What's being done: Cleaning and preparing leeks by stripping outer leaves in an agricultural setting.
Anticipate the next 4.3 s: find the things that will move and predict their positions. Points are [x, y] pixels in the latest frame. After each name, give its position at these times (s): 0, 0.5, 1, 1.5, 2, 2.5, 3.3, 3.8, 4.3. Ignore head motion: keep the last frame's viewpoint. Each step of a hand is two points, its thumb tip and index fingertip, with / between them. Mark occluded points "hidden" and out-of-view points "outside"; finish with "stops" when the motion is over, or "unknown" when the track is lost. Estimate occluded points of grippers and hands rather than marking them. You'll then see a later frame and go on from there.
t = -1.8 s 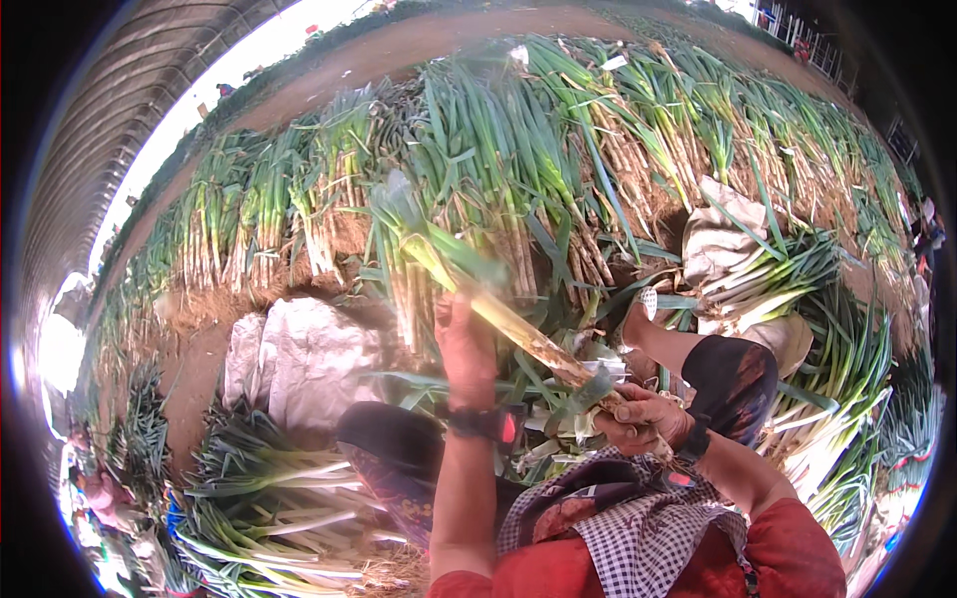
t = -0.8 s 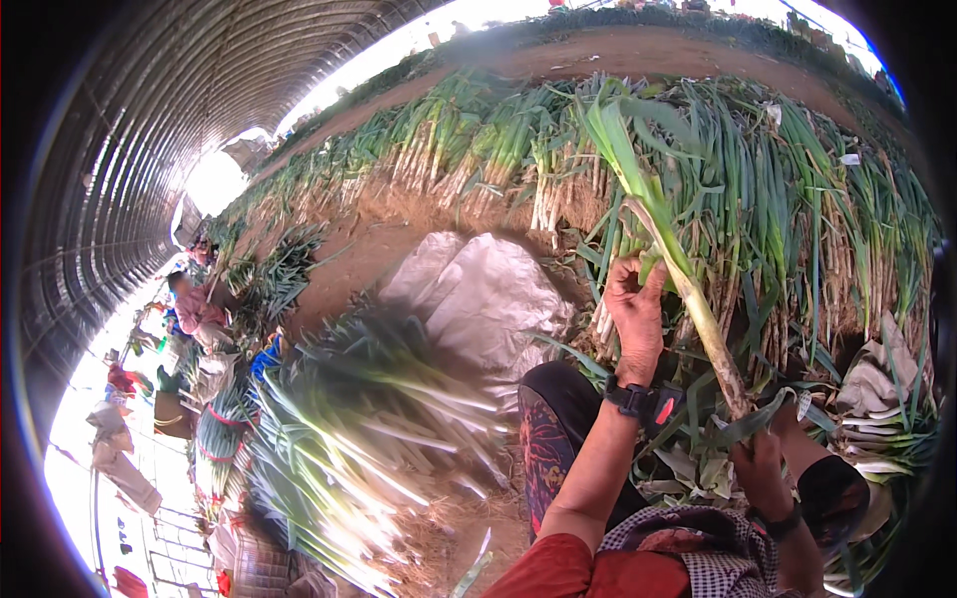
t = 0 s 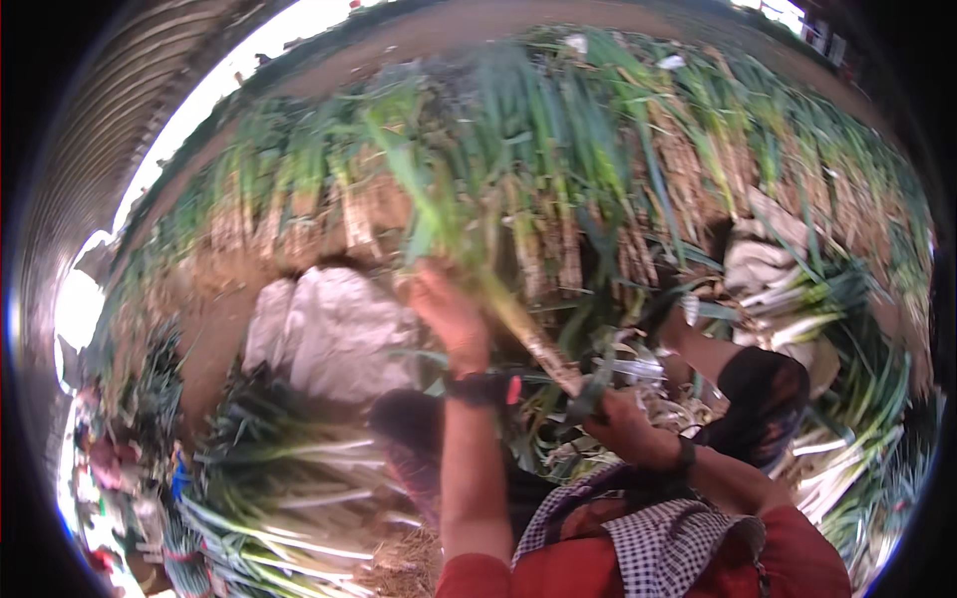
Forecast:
leek with short pale green leaves: [481, 277] [548, 241] [504, 255] [519, 276] [535, 301] [461, 286] [517, 303] [518, 304] [453, 292]
left hand: [421, 262]/[444, 264] [587, 374]/[586, 391] [501, 266]/[512, 262] [518, 280]/[525, 265] [518, 287]/[536, 271] [439, 277]/[468, 258] [484, 292]/[516, 268] [487, 287]/[524, 276] [412, 274]/[440, 258]
right hand: [580, 424]/[581, 407] [600, 371]/[600, 350] [590, 413]/[590, 398] [556, 320]/[560, 300] [568, 327]/[572, 323] [589, 389]/[584, 378] [549, 329]/[553, 314] [548, 350]/[559, 336] [610, 356]/[615, 356]

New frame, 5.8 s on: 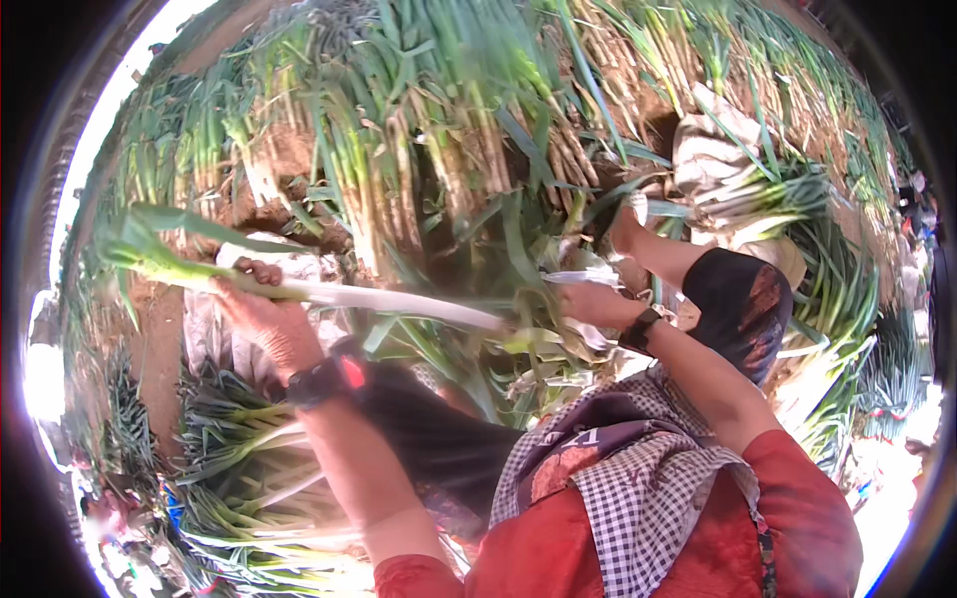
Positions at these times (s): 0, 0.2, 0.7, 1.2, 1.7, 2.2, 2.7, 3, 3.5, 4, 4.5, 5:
leek with short pale green leaves: [307, 292] [325, 278] [258, 342] [244, 500] [247, 304] [725, 111] hidden hidden hidden hidden hidden hidden
thick leek with broad fanned leaves: hidden hidden hidden hidden hidden hidden [534, 86] [552, 69] [511, 86] [511, 99] [347, 224] [345, 230]
left hand: [214, 272]/[221, 261] [259, 270]/[260, 261] [154, 347]/[170, 328] [194, 486]/[195, 481] [182, 303]/[189, 293] [581, 109]/[586, 108] [408, 196]/[423, 197] [411, 234]/[425, 241] [425, 233]/[442, 239] [421, 213]/[434, 216] [303, 174]/[329, 155] [280, 212]/[307, 183]
right hand: [570, 314]/[569, 308] [478, 335]/[477, 325] [555, 320]/[560, 316] [539, 304]/[548, 304] [376, 306]/[369, 270] [691, 183]/[685, 177] [631, 184]/[629, 186] [589, 179]/[598, 176] [518, 229]/[522, 233] [501, 244]/[507, 255] [494, 358]/[491, 337] [389, 262]/[380, 241]

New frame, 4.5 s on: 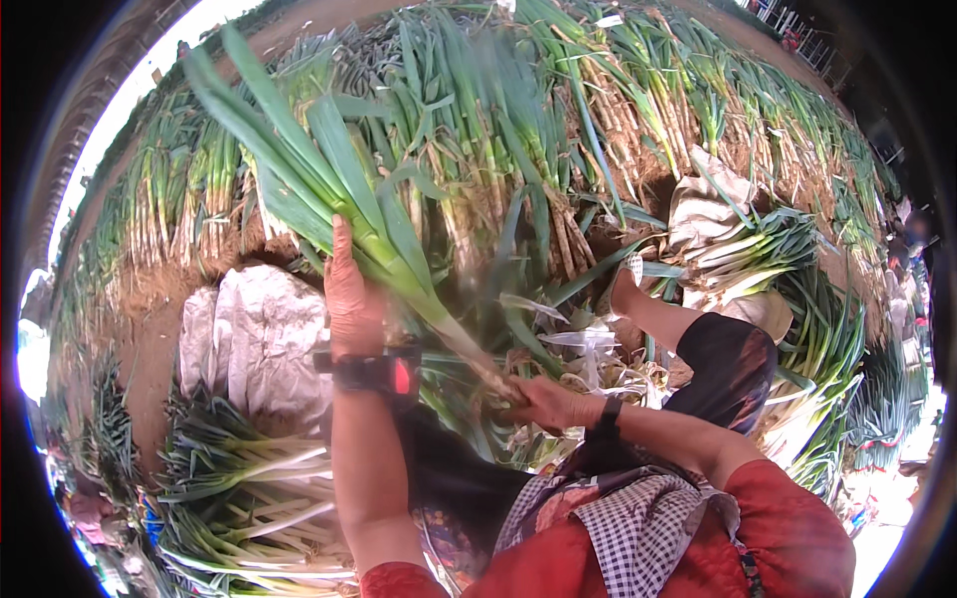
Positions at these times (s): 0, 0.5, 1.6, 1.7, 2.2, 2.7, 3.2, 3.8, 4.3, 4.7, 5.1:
thick leek with broad fanned leaves: [392, 272] [378, 275] [381, 282] [388, 281] [390, 288] [403, 295] [361, 283] [322, 313] [332, 313] [311, 344] [304, 350]
left hand: [346, 216]/[368, 200] [321, 249]/[344, 224] [304, 252]/[327, 221] [317, 252]/[338, 218] [321, 260]/[339, 234] [378, 258]/[399, 255] [290, 247]/[319, 225] [233, 311]/[269, 268] [238, 319]/[269, 265] [177, 355]/[215, 294] [176, 372]/[210, 325]
right hand: [504, 407]/[501, 388] [419, 311]/[410, 290] [524, 359]/[522, 348] [482, 339]/[486, 318] [455, 353]/[455, 340] [470, 391]/[463, 380] [575, 423]/[567, 416] [513, 374]/[508, 361] [458, 342]/[458, 320] [571, 299]/[568, 296] [585, 309]/[586, 289]

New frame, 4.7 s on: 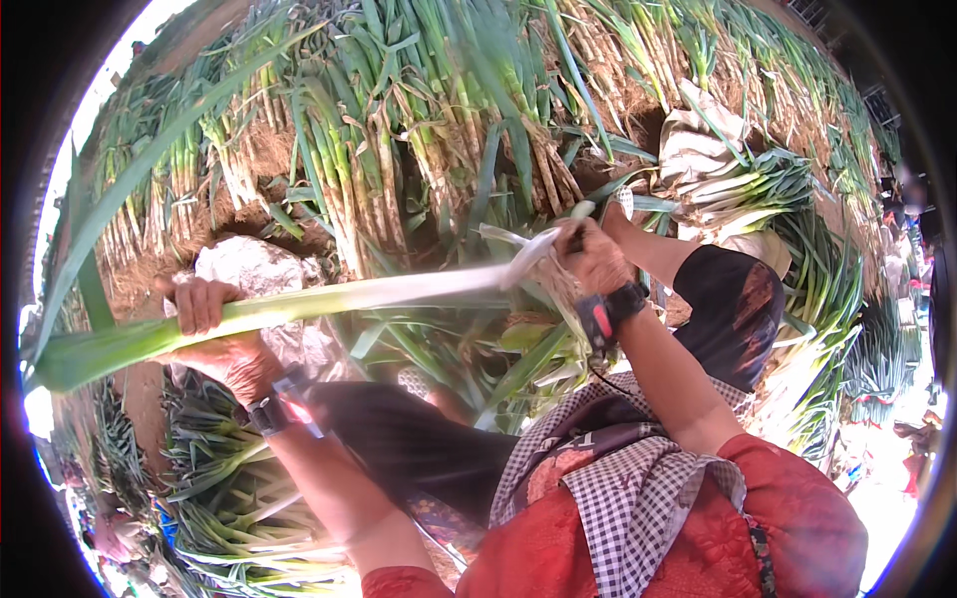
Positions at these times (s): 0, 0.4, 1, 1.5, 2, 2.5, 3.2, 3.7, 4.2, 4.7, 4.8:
thick leek with broad fanned leaves: [269, 311] [281, 313] [273, 288] [201, 356] [209, 498] hidden hidden hidden hidden hidden hidden
leek with long blue-green leaves: hidden hidden hidden hidden [410, 129] [423, 128] [429, 135] [589, 139] [534, 256] [326, 229] [315, 238]
left hand: [137, 352]/[163, 275] [146, 367]/[168, 309] [161, 307]/[183, 301] [116, 388]/[130, 369] [173, 499]/[165, 499] [289, 394]/[292, 385] [248, 307]/[256, 300] [440, 154]/[456, 162] [426, 177]/[415, 173] [234, 213]/[252, 169] [234, 234]/[253, 182]
right hand: [561, 233]/[558, 230] [578, 244]/[578, 222] [599, 285]/[603, 273] [492, 288]/[481, 268] [479, 277]/[481, 281] [447, 201]/[467, 203] [471, 244]/[470, 252] [636, 301]/[654, 335] [654, 420]/[647, 414] [496, 291]/[494, 268] [448, 274]/[444, 254]

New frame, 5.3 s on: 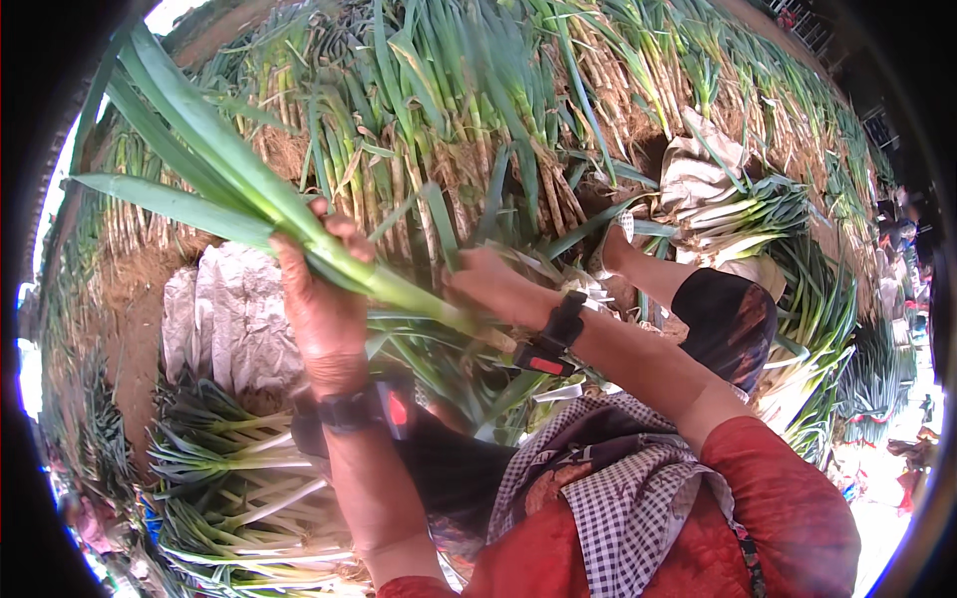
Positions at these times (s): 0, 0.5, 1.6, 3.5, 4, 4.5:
leek with long blue-green leaves: [336, 254] [328, 270] [320, 286] [500, 171] [762, 201] hidden
left hand: [269, 240]/[321, 205] [253, 250]/[284, 215] [240, 253]/[258, 228] [567, 133]/[537, 116] [481, 190]/[476, 178] [451, 255]/[447, 254]
right hand: [453, 289]/[454, 289] [473, 327]/[480, 305] [481, 343]/[490, 333] [539, 335]/[545, 323] [684, 224]/[685, 228] [569, 211]/[571, 207]

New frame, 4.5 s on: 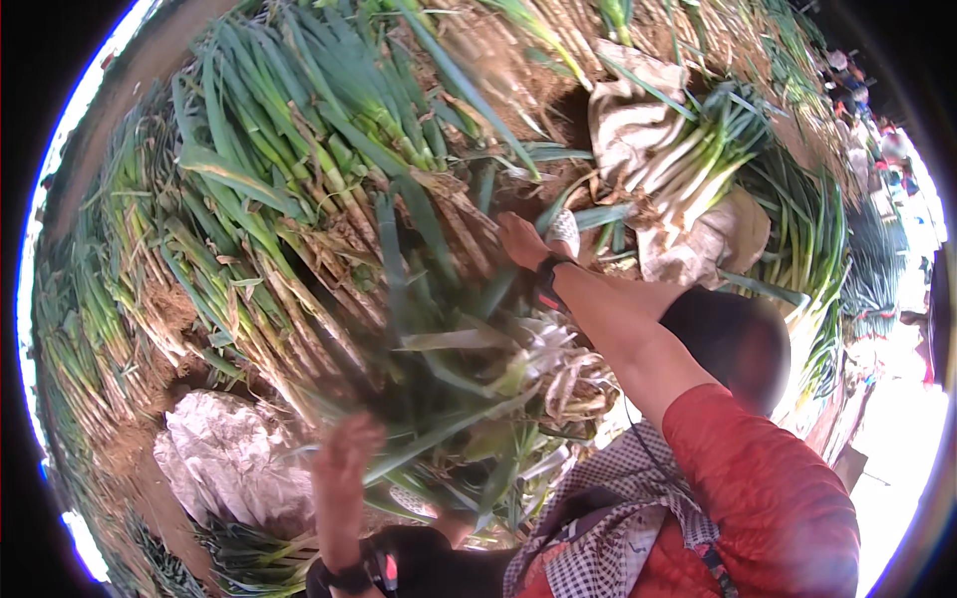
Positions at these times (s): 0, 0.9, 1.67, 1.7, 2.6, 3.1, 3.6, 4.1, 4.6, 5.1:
slender leek with narrow leaves: [411, 172] [375, 307] [262, 484] [263, 483] [288, 468] [305, 486] [310, 481] [305, 471] [280, 460] [258, 470]
left hand: [364, 439]/[361, 421] [330, 431]/[345, 411] [219, 548]/[209, 493] [220, 555]/[209, 498] [273, 574]/[262, 547] [271, 556]/[267, 530] [269, 531]/[269, 513] [296, 517]/[284, 484] [259, 503]/[242, 481] [207, 537]/[186, 506]
right hand: [495, 232]/[497, 223] [398, 383]/[399, 398] [471, 528]/[475, 509] [463, 523]/[464, 503] [351, 475]/[353, 469] [408, 542]/[402, 520] [411, 541]/[406, 526] [430, 558]/[429, 551] [442, 511]/[424, 506] [547, 402]/[545, 394]

